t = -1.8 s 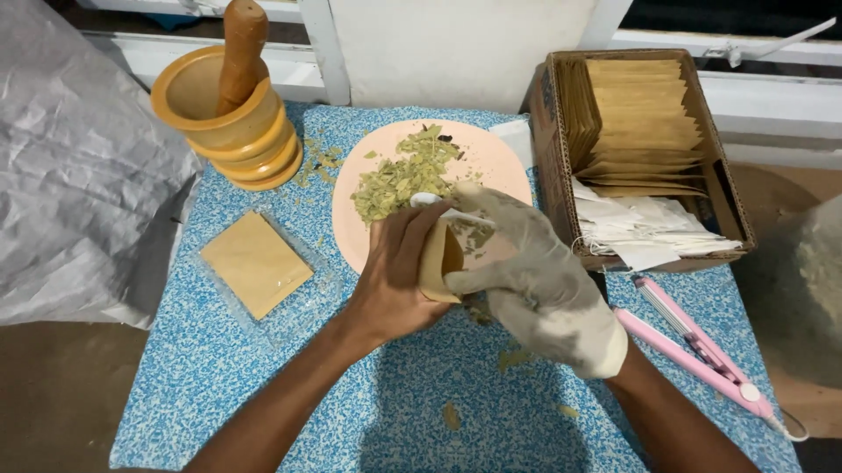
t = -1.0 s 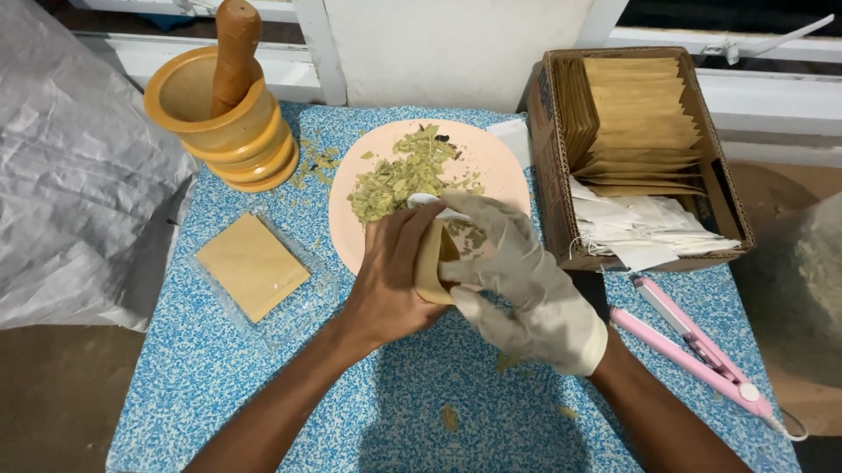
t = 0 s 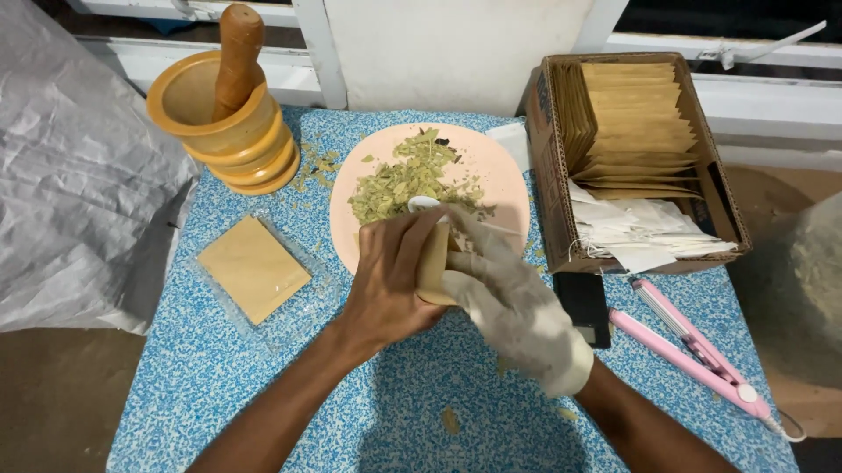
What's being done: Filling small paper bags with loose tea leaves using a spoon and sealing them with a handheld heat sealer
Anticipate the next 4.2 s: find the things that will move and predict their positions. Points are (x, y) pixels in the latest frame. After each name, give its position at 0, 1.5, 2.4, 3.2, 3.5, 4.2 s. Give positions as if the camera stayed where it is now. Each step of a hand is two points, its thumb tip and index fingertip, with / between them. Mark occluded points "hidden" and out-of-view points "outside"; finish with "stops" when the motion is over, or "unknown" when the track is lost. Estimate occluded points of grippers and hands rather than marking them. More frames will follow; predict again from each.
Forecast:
brown paper pouch: (435, 264) (450, 251) (459, 275) (464, 303) stops
left hand: (476, 292)/(437, 215) (479, 302)/(440, 201) (466, 271)/(451, 232) (471, 259)/(458, 271) (455, 249)/(454, 265) (454, 270)/(456, 262)
right hand: (448, 277)/(435, 227) (444, 279)/(447, 203) (441, 295)/(450, 256) (453, 266)/(461, 255) (470, 254)/(469, 251) (483, 262)/(475, 249)

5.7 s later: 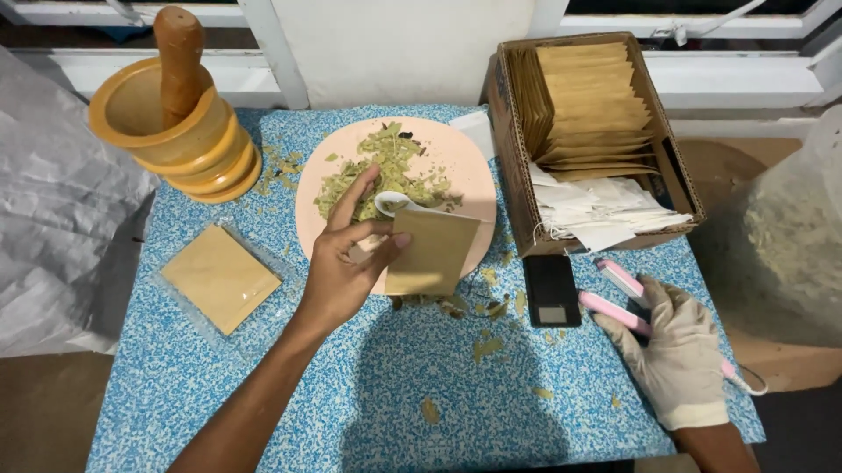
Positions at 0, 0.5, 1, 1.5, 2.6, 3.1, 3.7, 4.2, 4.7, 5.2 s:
brown paper pouch: (430, 254) (434, 259) (432, 275) (439, 281) (447, 287) (448, 288) (446, 285) (458, 269) (461, 261) (460, 259)
pink handheld heat sealer: (642, 315) (617, 285) (481, 241) (471, 254) (474, 259) (473, 260) (476, 253) (500, 240) (508, 232) (507, 231)
left hand: (404, 238)/(411, 230) (411, 244)/(416, 242) (420, 251)/(421, 249) (432, 267)/(436, 254) (436, 263)/(436, 261) (437, 265)/(436, 262) (436, 261)/(435, 260) (437, 263)/(429, 257) (428, 258)/(427, 258) (428, 259)/(427, 257)
right hand: (603, 321)/(648, 272) (582, 313)/(601, 246) (468, 259)/(459, 213) (491, 233)/(447, 221) (436, 279)/(462, 252) (466, 283)/(481, 268) (463, 272)/(490, 269) (478, 252)/(504, 258) (481, 239)/(508, 248) (478, 248)/(508, 249)

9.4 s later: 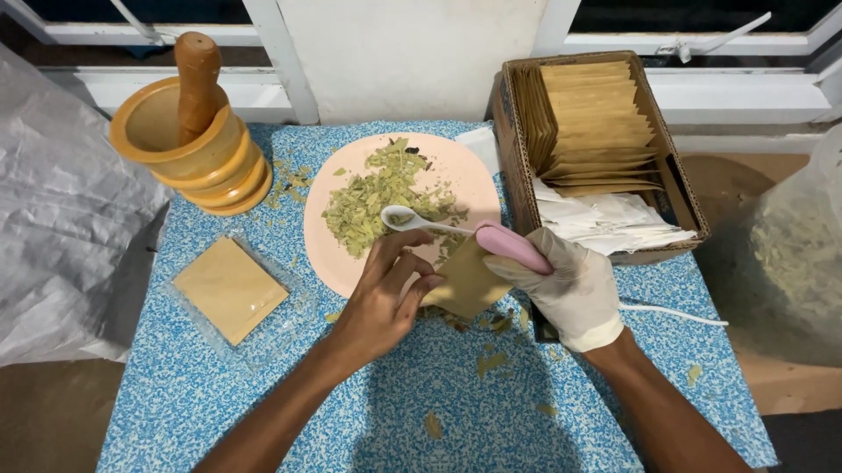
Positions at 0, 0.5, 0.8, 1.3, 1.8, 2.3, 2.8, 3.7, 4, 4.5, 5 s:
pink handheld heat sealer: (514, 250) (514, 248) (514, 248) (514, 248) (513, 248) (514, 249) (514, 248) (492, 258) (564, 263) (643, 312) (639, 312)
right hand: (492, 259)/(517, 264) (494, 258)/(517, 264) (490, 254)/(516, 262) (495, 254)/(518, 262) (494, 257)/(517, 262) (490, 255)/(516, 262) (495, 255)/(520, 264) (475, 275)/(499, 268) (531, 308)/(596, 237) (612, 337)/(625, 283) (599, 341)/(659, 273)

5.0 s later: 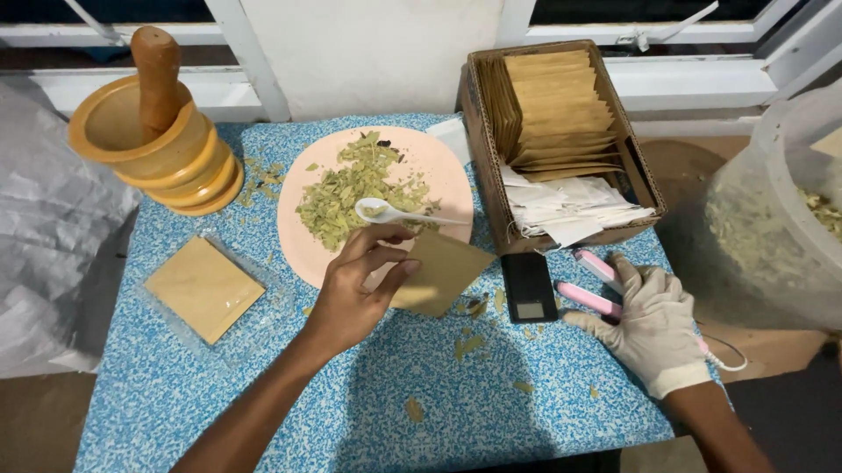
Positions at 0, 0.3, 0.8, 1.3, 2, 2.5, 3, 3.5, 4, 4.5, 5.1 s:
brown paper pouch: (441, 272) (455, 273) (547, 213) (561, 145) (616, 133) (594, 137) (566, 156) (544, 165) (551, 163) (547, 166) (568, 173)
pink handheld heat sealer: (608, 292) (636, 308) stops
white empty tea bag: hidden hidden hidden hidden hidden hidden hidden hidden hidden (544, 183) (551, 166)
left hand: (413, 267)/(417, 262) (426, 264)/(428, 261) (541, 200)/(519, 203) (558, 141)/(560, 130) (574, 178)/(525, 84) (550, 160)/(512, 66) (551, 151)/(514, 59) (556, 155)/(522, 72) (517, 176)/(516, 179) (528, 184)/(523, 182) (530, 163)/(547, 143)
right hand: (572, 321)/(626, 254) (572, 324)/(612, 232) (543, 195)/(506, 143) (570, 166)/(553, 133) (640, 137)/(641, 126) (629, 146)/(631, 126) (596, 164)/(590, 147) (548, 180)/(579, 167) (564, 160)/(577, 158) (571, 174)/(576, 159) (581, 184)/(554, 155)

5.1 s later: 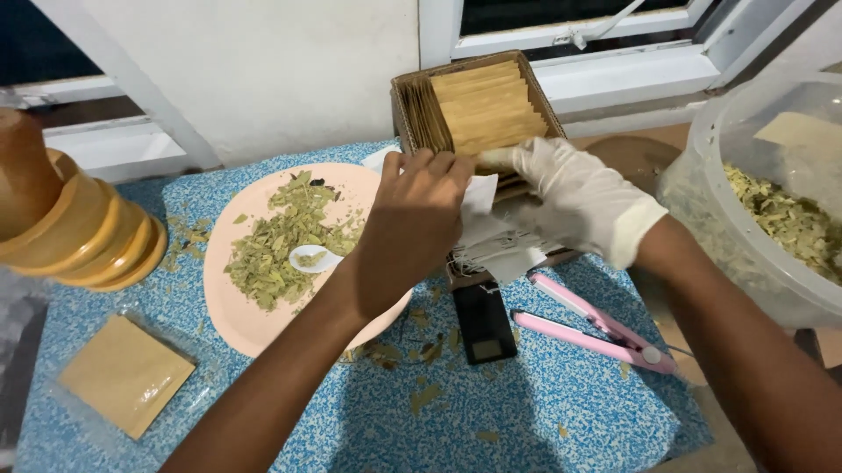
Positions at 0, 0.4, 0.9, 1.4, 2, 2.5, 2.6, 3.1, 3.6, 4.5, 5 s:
white empty tea bag: (478, 197) (390, 265) (368, 332) (372, 341) (376, 329) (372, 329) (372, 329) (386, 321) (380, 335) (380, 340) (356, 306)
left hand: (457, 195)/(469, 174) (370, 231)/(363, 237) (342, 308)/(341, 304) (343, 320)/(344, 319) (349, 324)/(353, 322) (337, 315)/(345, 311) (340, 317)/(348, 311) (343, 322)/(360, 317) (355, 332)/(360, 326) (372, 338)/(363, 338) (337, 310)/(331, 326)
right hand: (516, 208)/(486, 179) (378, 264)/(382, 242) (367, 314)/(362, 299) (357, 333)/(357, 309) (348, 338)/(345, 313) (383, 313)/(376, 312) (382, 300)/(377, 293) (382, 311)/(382, 309) (362, 321)/(364, 310) (355, 335)/(361, 313) (338, 353)/(339, 325)

